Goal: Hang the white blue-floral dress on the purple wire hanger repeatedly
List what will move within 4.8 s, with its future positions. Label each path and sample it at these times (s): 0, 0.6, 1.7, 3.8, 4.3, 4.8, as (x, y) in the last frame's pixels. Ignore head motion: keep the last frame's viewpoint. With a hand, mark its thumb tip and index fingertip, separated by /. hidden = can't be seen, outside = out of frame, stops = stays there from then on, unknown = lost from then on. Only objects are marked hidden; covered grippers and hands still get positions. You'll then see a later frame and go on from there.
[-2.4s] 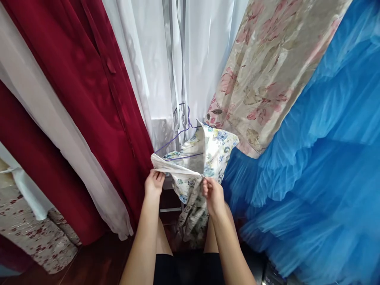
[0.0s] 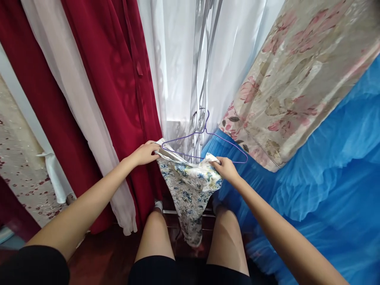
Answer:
white blue-floral dress: (190, 188) (190, 195) (197, 186) (187, 190) (195, 185) (200, 183)
right hand: (212, 162)/(214, 167) (220, 179)/(215, 167) (237, 158)/(225, 161) (197, 198)/(195, 201) (195, 209)/(196, 221) (200, 145)/(198, 151)

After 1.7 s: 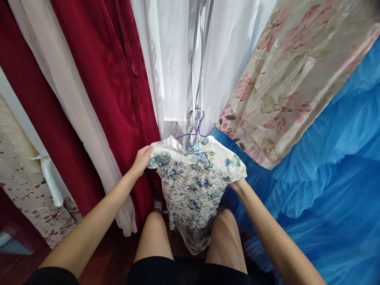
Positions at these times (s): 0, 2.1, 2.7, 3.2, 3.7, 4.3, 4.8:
white blue-floral dress: (194, 186) (184, 190) (191, 185) (196, 182) (197, 180) (196, 180) (199, 194)
left hand: (155, 147)/(156, 150) (177, 213)/(174, 204) (191, 214)/(191, 216) (198, 214)/(200, 215) (193, 143)/(194, 146) (149, 149)/(150, 149) unknown
right hand: (233, 157)/(222, 160) (194, 198)/(193, 201) (191, 209)/(193, 221) (195, 145)/(193, 151) (199, 155)/(200, 163) (200, 191)/(199, 198) (212, 200)/(211, 208)

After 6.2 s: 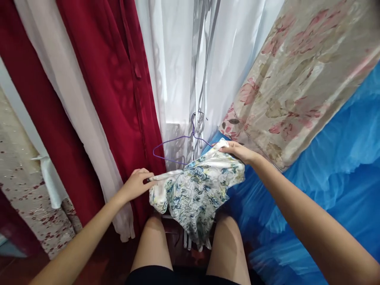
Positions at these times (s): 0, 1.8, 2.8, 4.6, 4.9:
white blue-floral dress: (195, 192) (201, 199) (192, 195) (205, 176) (218, 195)
purple wire hanger: (191, 146) (214, 147) (206, 145) stops
left hand: (158, 180)/(156, 183) (169, 162)/(177, 166) (176, 212)/(170, 203) (158, 154)/(157, 159) (185, 180)/(185, 183)
right hand: (218, 151)/(217, 149) (257, 166)/(256, 168) (197, 203)/(197, 217) (205, 177)/(206, 184) (244, 209)/(241, 212)

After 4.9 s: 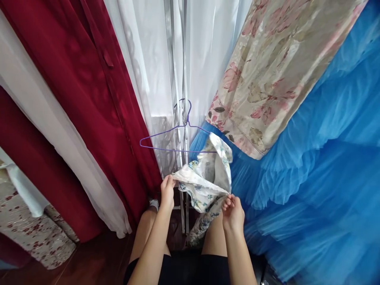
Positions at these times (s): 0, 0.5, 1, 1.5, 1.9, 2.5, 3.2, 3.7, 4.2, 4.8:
white blue-floral dress: (205, 184) (198, 224) (187, 202) (172, 179) (189, 174) (186, 182) hidden hidden (175, 189) (174, 188)
purple wire hanger: (186, 136) (186, 136) (186, 136) (186, 136) (186, 136) (186, 136) hidden hidden (174, 139) (174, 139)
left hand: (173, 173)/(174, 176) (207, 191)/(212, 189) (157, 190)/(153, 189) (161, 143)/(161, 140) (158, 137)/(154, 134) (142, 150)/(144, 153) unknown
right hand: (229, 193)/(228, 196) (199, 205)/(198, 202) (210, 166)/(207, 163) (194, 159)/(194, 161) (222, 145)/(223, 147) unknown

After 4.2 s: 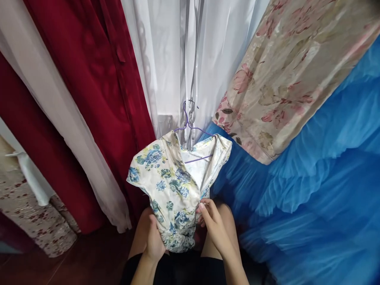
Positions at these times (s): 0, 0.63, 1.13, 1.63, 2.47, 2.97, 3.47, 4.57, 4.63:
white blue-floral dress: (179, 188) (179, 188) (187, 180) (185, 179) (193, 183) (200, 216) (218, 222) (187, 178) (188, 178)
left hand: (168, 208)/(174, 199) (168, 210)/(157, 200) (191, 214)/(191, 217) (178, 172)/(179, 164) (148, 175)/(147, 178) (202, 190)/(204, 191) (191, 224)/(186, 229) (157, 131)/(159, 126) (162, 131)/(162, 124)
right hand: (202, 203)/(199, 206) (197, 203)/(201, 220) (188, 176)/(193, 192) (187, 148)/(186, 152) (197, 186)/(198, 192) (213, 200)/(198, 204) (237, 175)/(236, 174) (204, 138)/(204, 140) (206, 141)/(206, 143)

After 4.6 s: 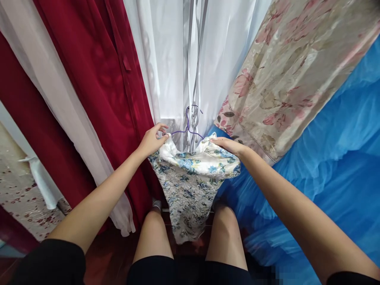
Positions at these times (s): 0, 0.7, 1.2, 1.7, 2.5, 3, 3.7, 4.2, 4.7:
white blue-floral dress: (192, 180) (194, 173) (134, 231) (195, 198) (189, 192) (178, 192) (183, 188) (192, 188) (191, 184)
purple wire hanger: (188, 138) (184, 128) (141, 173) (211, 150) (196, 150) stops
left hand: (166, 134)/(166, 128) (165, 133)/(164, 136) (162, 139)/(162, 160) unknown
right hand: (209, 144)/(209, 145) (241, 119)/(230, 132) (198, 176)/(193, 165) (254, 166)/(249, 171) (245, 172)/(250, 167) (192, 205)/(190, 215) (193, 218)/(199, 230) (204, 165)/(203, 173) (203, 159)/(203, 167)

